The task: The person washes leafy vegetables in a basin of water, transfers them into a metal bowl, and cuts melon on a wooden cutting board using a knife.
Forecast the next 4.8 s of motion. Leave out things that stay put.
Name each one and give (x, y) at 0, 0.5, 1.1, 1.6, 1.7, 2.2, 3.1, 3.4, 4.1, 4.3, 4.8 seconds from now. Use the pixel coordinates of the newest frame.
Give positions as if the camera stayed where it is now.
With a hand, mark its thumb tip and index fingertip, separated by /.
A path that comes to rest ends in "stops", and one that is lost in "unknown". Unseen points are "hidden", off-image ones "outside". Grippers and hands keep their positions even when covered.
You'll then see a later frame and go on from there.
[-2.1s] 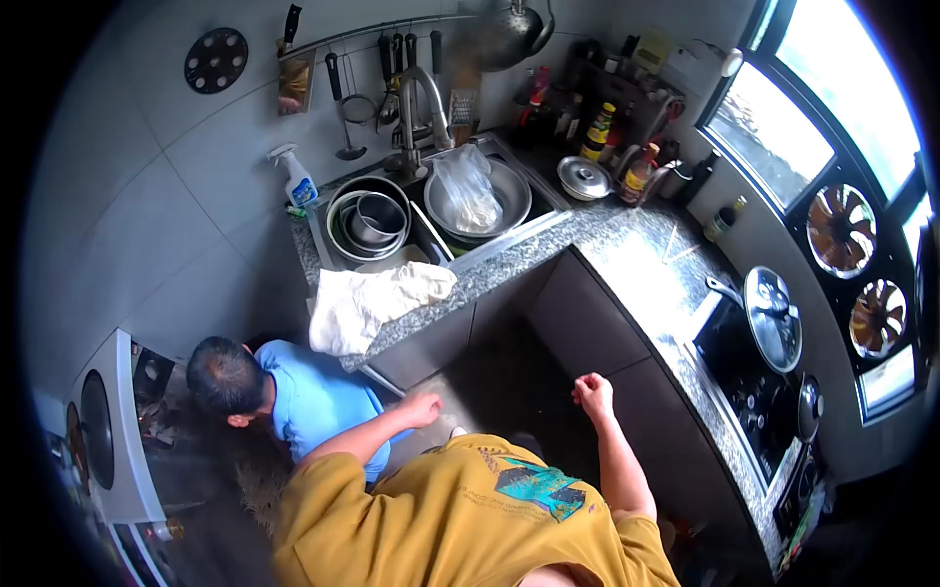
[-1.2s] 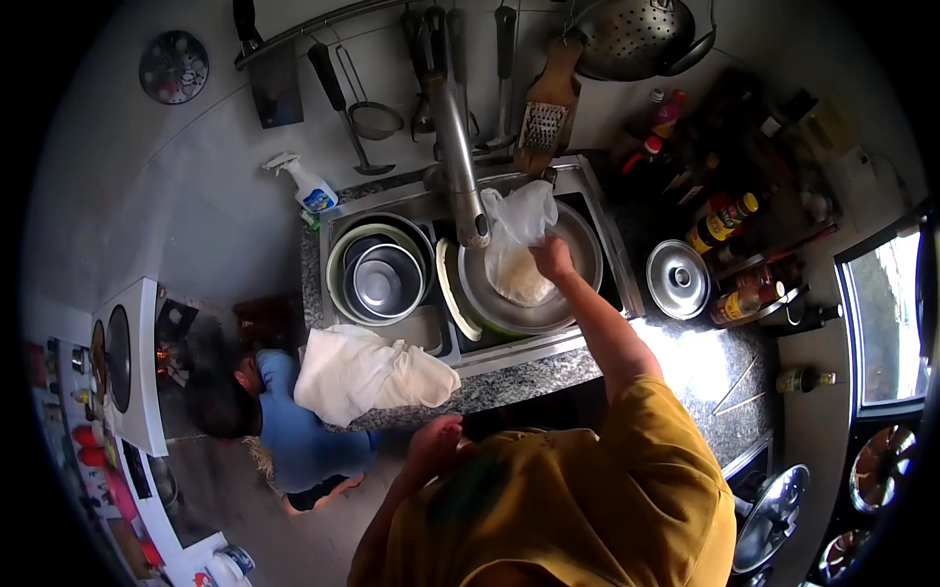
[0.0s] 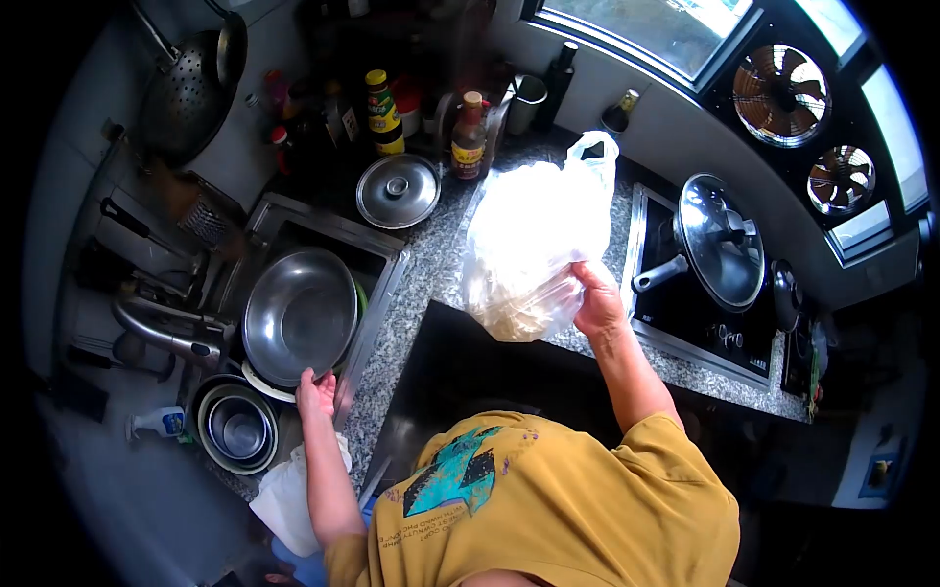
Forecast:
translucent plastic bag of food: (535, 247) (731, 426) (788, 411) (818, 367) (804, 363) (794, 375) hidden hidden hidden hidden hidden
large stainless steel bowl: (300, 318) (336, 336) (566, 404) (656, 404) (656, 417) outside outside outside hidden hidden hidden
left hand: (308, 366)/(315, 365) (322, 396)/(329, 391) (476, 453)/(477, 442) (585, 466)/(580, 457) (586, 477)/(581, 468) outside/(565, 583) outside outside outside unknown
right hand: (577, 259)/(561, 241) (654, 385)/(646, 366) (763, 413)/(765, 406) (799, 368)/(799, 367) (788, 376)/(786, 380) (671, 443)/(671, 445) outside outside outside outside unknown

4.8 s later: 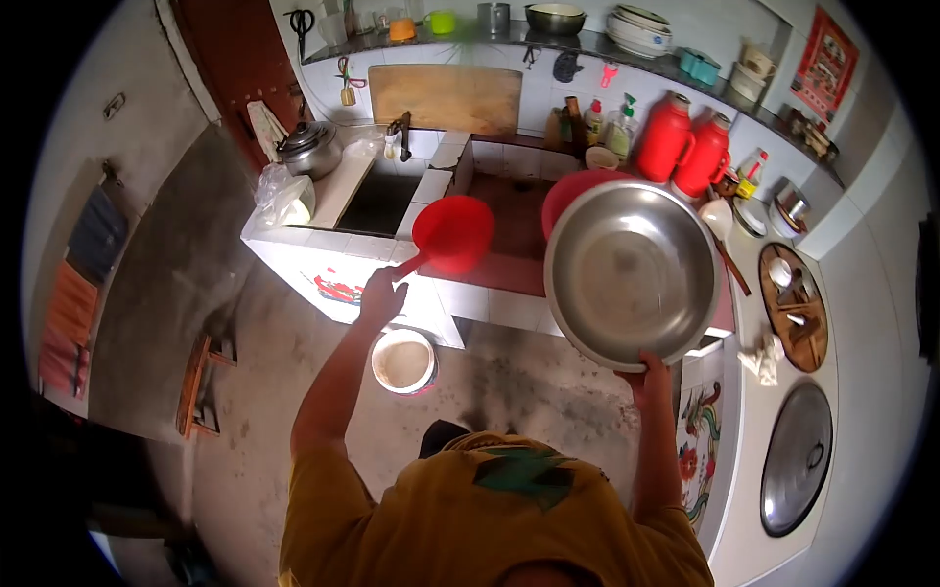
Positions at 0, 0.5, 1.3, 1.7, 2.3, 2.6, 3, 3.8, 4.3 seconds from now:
large stainless steel bowl: (633, 274) (554, 162) (506, 165) (507, 164) (499, 174) (505, 182) (516, 162) (483, 197) (475, 190)
red plastic water ladle: (452, 233) (457, 218) (382, 245) (387, 210) (438, 157) (421, 131) (399, 137) (441, 140) (440, 134)
left hand: (407, 285)/(399, 275) (414, 223)/(418, 226) (384, 243)/(383, 245) (378, 209)/(378, 208) (409, 164)/(415, 143) (410, 155)/(411, 130) (395, 156)/(392, 142) (422, 146)/(428, 148) (424, 195)/(429, 202)
right hand: (642, 354)/(638, 343) (554, 199)/(561, 198) (508, 188)/(516, 189) (511, 189)/(518, 188) (503, 195)/(502, 200) (509, 210)/(507, 215) (505, 191)/(492, 186) (500, 226)/(495, 232) (497, 217)/(496, 223)

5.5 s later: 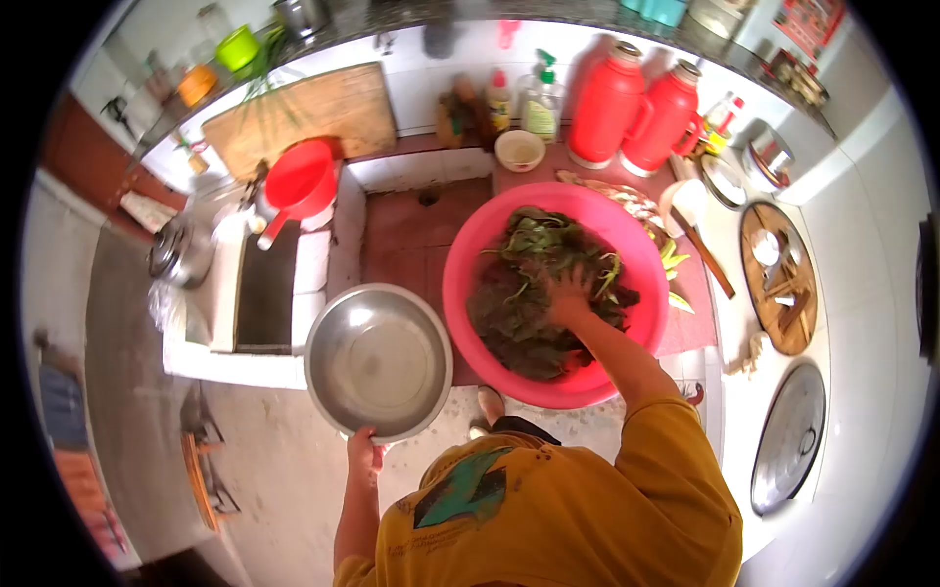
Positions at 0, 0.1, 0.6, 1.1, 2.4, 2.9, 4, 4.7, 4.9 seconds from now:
large bunch of leafy greens: (546, 286) (547, 286) (546, 286) (545, 290) (534, 283) (542, 279) (554, 297) (556, 282) (584, 264)
left hand: (371, 428)/(375, 422) (372, 427)/(377, 421) (368, 429)/(379, 430) (531, 376)/(514, 361) (558, 344)/(551, 335) (550, 330)/(540, 315) (563, 337)/(534, 301) (558, 299)/(535, 281) (596, 291)/(576, 263)
right hand: (541, 307)/(544, 267) (543, 307)/(544, 265) (543, 307)/(543, 259) (543, 305)/(538, 273) (555, 283)/(527, 264) (571, 303)/(549, 284) (603, 310)/(556, 269) (577, 271)/(566, 250) (603, 258)/(590, 238)

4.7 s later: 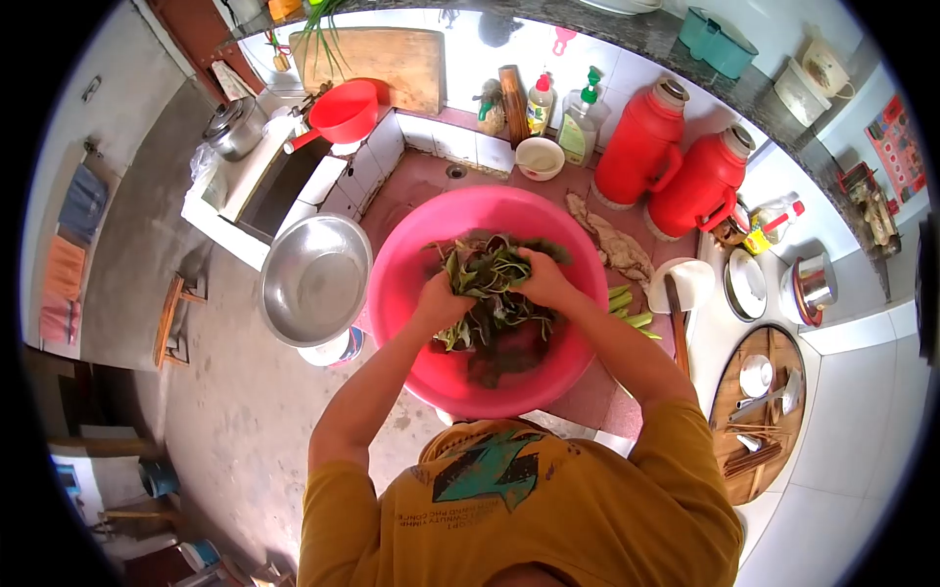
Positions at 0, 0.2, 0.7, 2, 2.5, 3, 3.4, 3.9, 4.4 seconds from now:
large bunch of leafy greens: (486, 286) (496, 275) (493, 283) (484, 240) (484, 191) (488, 179) (501, 189) (472, 210) (423, 221)
left hand: (472, 300)/(464, 274) (485, 302)/(482, 267) (461, 283)/(467, 252) (450, 243)/(459, 197) (441, 176)/(442, 117) (450, 197)/(439, 147) (527, 263)/(458, 187) (481, 250)/(434, 207) (409, 226)/(387, 198)
right hand: (507, 285)/(509, 261) (514, 277)/(512, 252) (538, 285)/(526, 252) (516, 239)/(503, 209) (521, 166)/(508, 133) (490, 186)/(484, 155) (520, 207)/(510, 184) (483, 253)/(472, 223) (540, 284)/(530, 260)

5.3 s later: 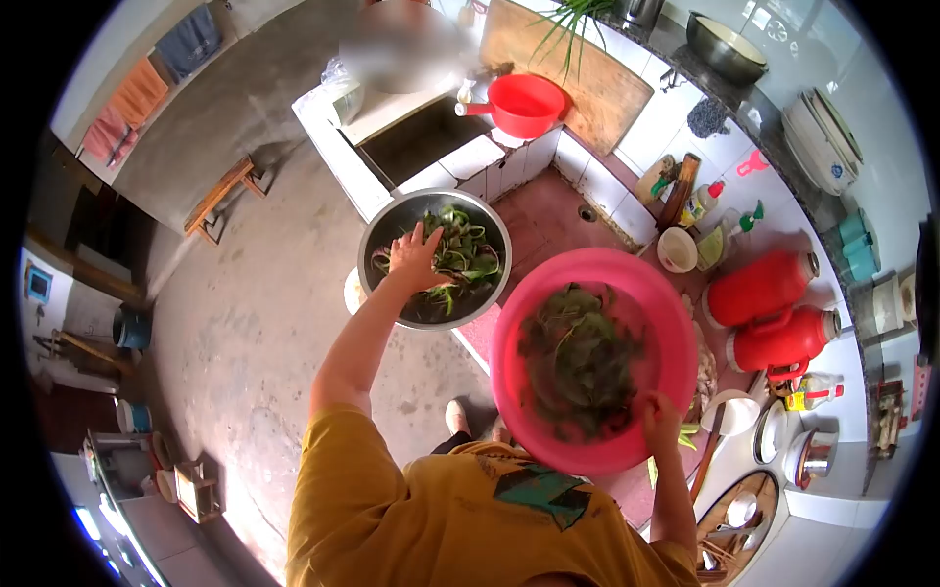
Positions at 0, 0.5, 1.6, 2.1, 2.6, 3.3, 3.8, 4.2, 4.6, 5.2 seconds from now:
smaller bunch of leafy greens: (577, 362) (577, 362) (576, 397) (604, 371) (637, 356) (612, 352) (486, 236) (448, 248) stops
few stray leaf scraps: hidden hidden hidden hidden hidden hidden (630, 389) (630, 389) (630, 389) (615, 407)
left hand: (447, 280)/(445, 228) (454, 254)/(465, 222) (547, 410)/(570, 381) (610, 375)/(624, 355) (636, 375)/(645, 340) (621, 352)/(628, 336) (481, 242)/(486, 218) (434, 290)/(439, 249) (413, 270)/(418, 234) (577, 309)/(583, 300)
right hand: (649, 403)/(649, 394) (628, 383)/(640, 360) (588, 435)/(601, 387) (622, 388)/(621, 359) (648, 373)/(638, 353) (630, 419)/(632, 411) (633, 420)/(634, 409) (634, 416)/(634, 399) (627, 348)/(624, 334) (614, 414)/(609, 405)

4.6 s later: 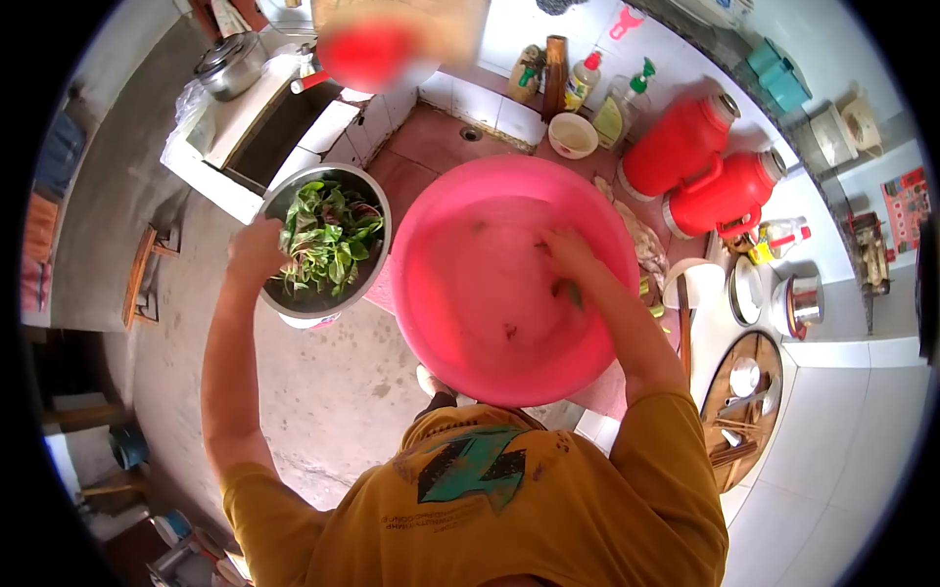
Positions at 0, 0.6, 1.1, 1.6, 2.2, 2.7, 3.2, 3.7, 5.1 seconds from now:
large stainless steel bowl: (322, 241) (322, 241) (322, 241) (322, 241) (322, 241) (322, 241) (322, 241) (320, 242) outside
large bunch of leafy greens: (323, 247) (323, 247) (323, 247) (323, 247) (323, 247) (323, 247) (323, 247) (321, 246) outside
smaller bunch of leafy greens: (329, 230) (329, 230) (329, 230) (329, 230) (329, 230) (329, 230) (329, 230) (330, 239) outside
few stray leaf scraps: (567, 291) (559, 317) (567, 302) (587, 284) (546, 270) (507, 256) hidden hidden hidden
left hand: (289, 263)/(282, 226) (478, 231)/(482, 220) (504, 300)/(504, 295) (551, 303)/(557, 298) (579, 253)/(586, 256) (510, 255)/(514, 249) (300, 245)/(293, 210) (296, 256)/(303, 222) (582, 540)/(587, 542)
right hand: (548, 252)/(540, 239) (561, 325)/(553, 317) (570, 308)/(560, 303) (584, 287)/(578, 276) (572, 271)/(570, 244) (550, 297)/(560, 255) (340, 333)/(347, 318) (343, 292)/(344, 293) outside

